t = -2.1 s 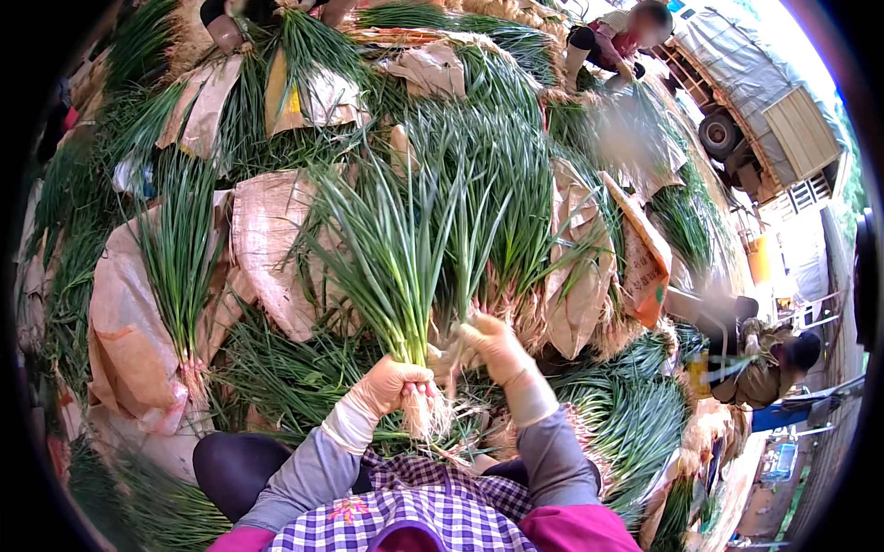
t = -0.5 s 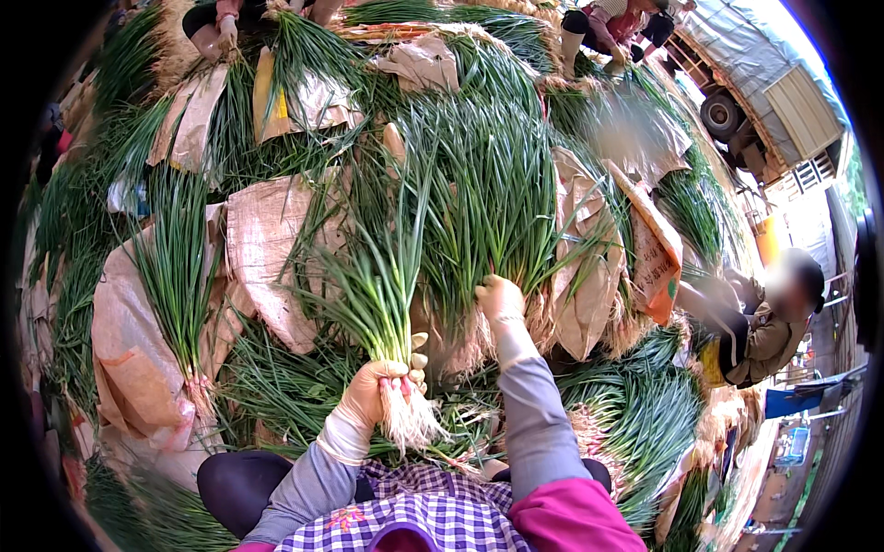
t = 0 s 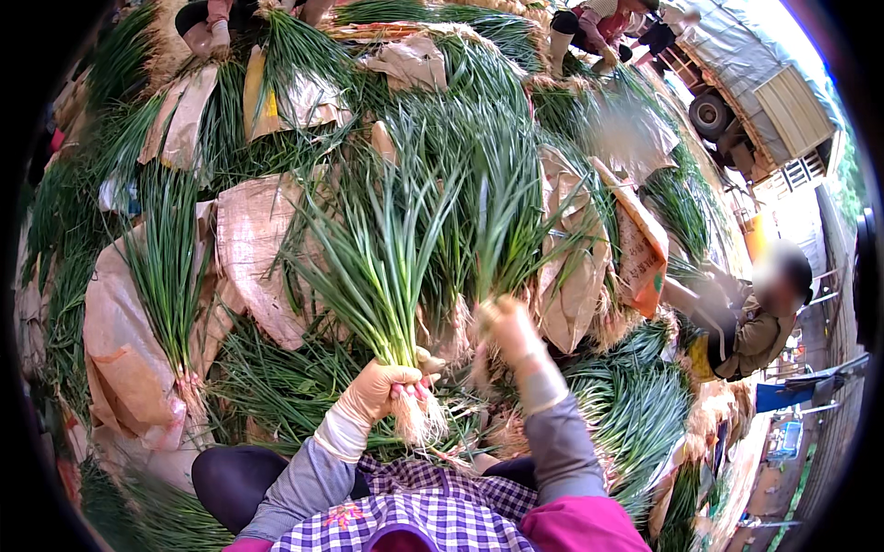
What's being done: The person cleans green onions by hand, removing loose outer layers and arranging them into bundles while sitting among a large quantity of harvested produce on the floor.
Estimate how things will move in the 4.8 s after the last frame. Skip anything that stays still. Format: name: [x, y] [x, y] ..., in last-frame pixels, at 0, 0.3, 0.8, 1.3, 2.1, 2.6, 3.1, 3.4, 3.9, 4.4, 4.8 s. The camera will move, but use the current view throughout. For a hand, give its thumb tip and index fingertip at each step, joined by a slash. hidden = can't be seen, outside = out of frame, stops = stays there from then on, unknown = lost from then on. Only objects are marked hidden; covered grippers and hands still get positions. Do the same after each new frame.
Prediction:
bundle of cleaned green onions: [391, 304] [400, 308] [377, 301] [377, 308] [369, 300] [373, 310] [367, 311] [354, 333] [347, 314] stops
left hand: [416, 373]/[428, 354] [415, 376]/[423, 356] [410, 374]/[417, 354] [393, 369]/[403, 349] [396, 376]/[414, 342] [403, 377]/[418, 361] [391, 385]/[408, 381] [372, 369]/[383, 351] [370, 362]/[384, 330] [366, 368]/[381, 332] [370, 370]/[389, 335]
right hand: [480, 304]/[479, 311] [462, 336]/[463, 341] [475, 282]/[477, 281] [426, 320]/[433, 323] [514, 290]/[509, 292] [459, 321]/[452, 331] [396, 334]/[401, 322] [482, 285]/[482, 284] [546, 262]/[540, 258] [445, 279]/[446, 274] [497, 284]/[491, 289]

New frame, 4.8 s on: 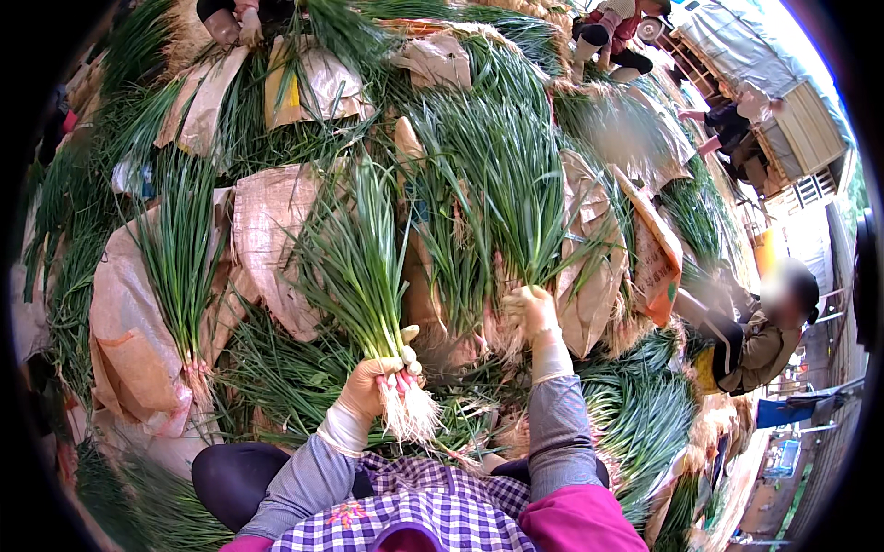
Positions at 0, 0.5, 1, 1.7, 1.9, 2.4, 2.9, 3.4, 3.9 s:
bundle of cleaned green onions: [370, 304] [375, 302] [391, 310] [305, 288] [291, 285] [322, 365] hidden hidden [198, 503]
left hand: [395, 365]/[415, 330] [400, 368]/[417, 339] [405, 374]/[417, 353] [313, 377]/[321, 350] [325, 370]/[335, 328] [365, 366]/[387, 353] outside/[261, 543] outside [248, 490]/[254, 488]
right hand: [521, 287]/[515, 291] [491, 269]/[504, 260] [481, 315]/[473, 323] [394, 310]/[402, 301] [467, 276]/[465, 269] [381, 406]/[378, 376] [391, 510]/[354, 483] [366, 425]/[362, 372] [395, 432]/[394, 393]

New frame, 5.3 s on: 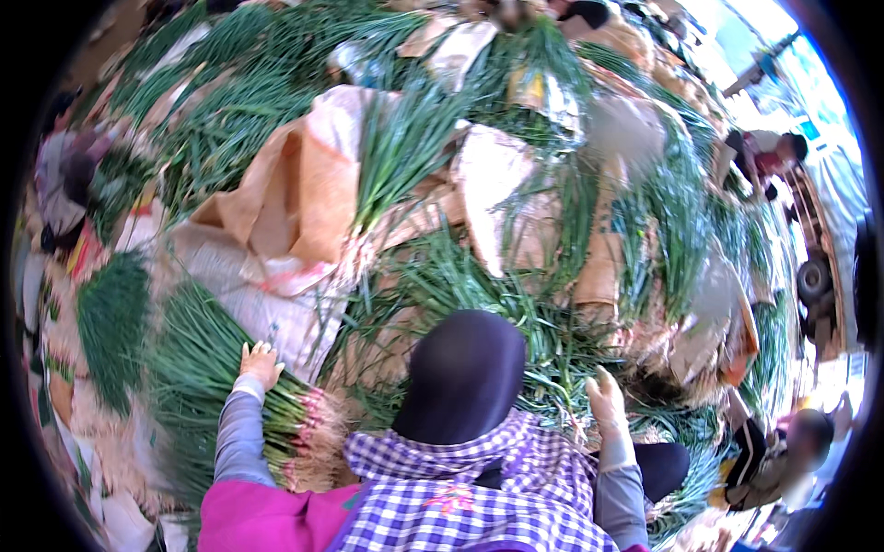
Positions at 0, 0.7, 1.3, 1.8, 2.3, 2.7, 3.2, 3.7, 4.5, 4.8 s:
orange-edged printed sack: [739, 324] [739, 324] [739, 324] [739, 324] [739, 324] [739, 324] [739, 324] [739, 324] [739, 324] [749, 345]
beige sack with red lettering: [704, 317] [704, 317] [711, 305] [708, 312] [720, 316] [721, 324] [713, 319] stops
left hand: [282, 365]/[274, 352] [475, 271]/[478, 252] [641, 267]/[641, 257] [611, 271]/[582, 258] [601, 285]/[591, 279] [624, 278]/[615, 259] [634, 294]/[631, 278] [623, 289]/[630, 278] [588, 290]/[582, 291] [676, 324]/[671, 304]
right hand: [589, 380]/[601, 367] [530, 412]/[517, 390] [683, 327]/[683, 324] [692, 337]/[699, 344] [716, 343]/[715, 342] [731, 356]/[732, 355] [701, 347]/[709, 340] [672, 362]/[673, 357] [693, 368]/[694, 365] [740, 380]/[757, 391]

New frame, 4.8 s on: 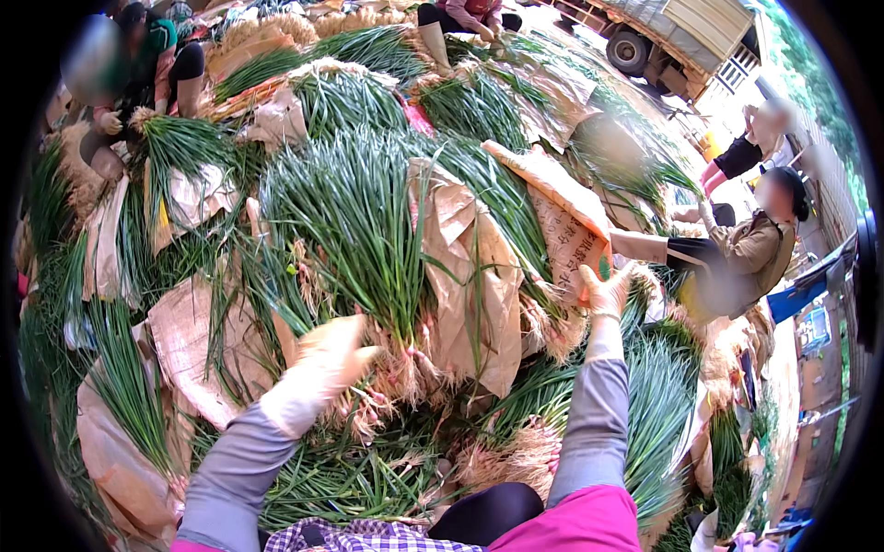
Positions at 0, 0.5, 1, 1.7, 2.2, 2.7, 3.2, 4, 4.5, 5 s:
orange-edged printed sack: [566, 221] [551, 255] [636, 221] [566, 197] [576, 194] [581, 266] stops
beige sack with red lettering: [470, 276] [414, 234] [472, 299] [396, 295] [410, 295] [452, 237] [507, 226] [453, 248] [396, 276] [396, 276]
tan sack with round teal logo: [274, 304] [274, 304] [274, 304] [274, 304] [274, 304] [274, 304] [274, 304] [274, 304] [270, 320] [285, 338]
handful of uncleaned green onions: hidden hidden hidden hidden hidden hidden hidden [329, 341] [331, 323] [342, 317]
left hand: [389, 355]/[369, 334] [471, 291]/[480, 300] [449, 301]/[449, 290] [350, 300]/[359, 286] [388, 286]/[397, 276] [516, 226]/[519, 212] [499, 299]/[518, 264] [298, 356]/[280, 344] [307, 374]/[302, 371] [276, 396]/[277, 396]
right hand: [590, 272]/[630, 258] [503, 353]/[495, 331] [698, 241]/[704, 228] [638, 193]/[640, 176] [629, 183]/[626, 158] [511, 293]/[537, 259] [550, 270]/[563, 259] [446, 314]/[437, 285] [352, 371]/[367, 342] [373, 343]/[378, 307]

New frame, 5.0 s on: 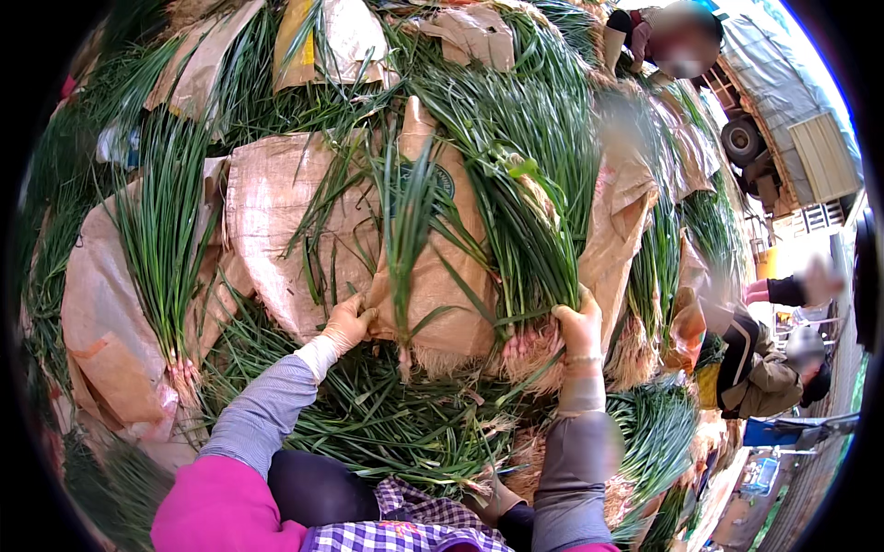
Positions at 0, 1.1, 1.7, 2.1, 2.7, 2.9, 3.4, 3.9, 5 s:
tan sack with round teal logo: [431, 255] [381, 300] [404, 242] [393, 246] stops
handful of uncleaned green onions: hidden [426, 279] [445, 260] [445, 260] [445, 260] [445, 260] [445, 260] hidden hidden
small bunch of green onions: hidden hidden [354, 175] [354, 175] [367, 147] [528, 145] [517, 226] hidden hidden
a few loose green onion stalks: hidden hidden hidden hidden [307, 244] [335, 187] [463, 214] hidden hidden
left hand: [373, 312]/[372, 311] [357, 274]/[360, 267] [343, 255]/[360, 257] [350, 266]/[355, 261] [309, 282]/[301, 260] [328, 281]/[322, 231] [405, 177]/[409, 165] [297, 150]/[298, 144] [308, 277]/[307, 273]
right hand: [547, 306]/[559, 274] [428, 311]/[467, 264] [482, 283]/[488, 262] [325, 197]/[366, 186] [347, 166]/[355, 149] [505, 181]/[511, 142] [507, 279]/[517, 242] [442, 285]/[452, 248] [426, 273]/[438, 236]

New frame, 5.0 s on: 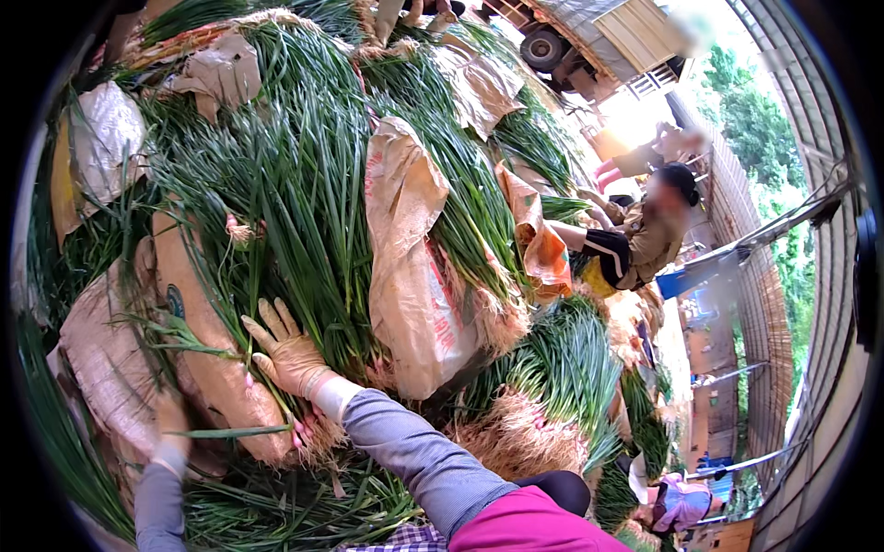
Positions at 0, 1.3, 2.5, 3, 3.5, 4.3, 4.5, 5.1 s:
tan sack with round teal logo: [214, 345] [214, 345] [201, 323] [201, 330] [170, 355] [116, 371] [109, 377] [109, 377]
single green onion: [193, 342] [193, 342] [309, 422] [401, 361] hidden hidden hidden hidden
thick handful of green onions: hidden hidden hidden hidden hidden hidden [250, 330] [200, 308]
left hand: [169, 403]/[167, 398] [215, 413]/[197, 392] [276, 389]/[263, 355] [249, 384]/[254, 374] [177, 411]/[181, 404] [148, 448]/[141, 437] [219, 436]/[203, 404] [248, 435]/[246, 397]
right hand: [246, 354]/[235, 312] [295, 371]/[265, 352] [375, 444]/[363, 436] [427, 392]/[408, 389] [374, 495]/[365, 491] [237, 338]/[235, 292] [321, 341]/[310, 330] [210, 344]/[230, 281]

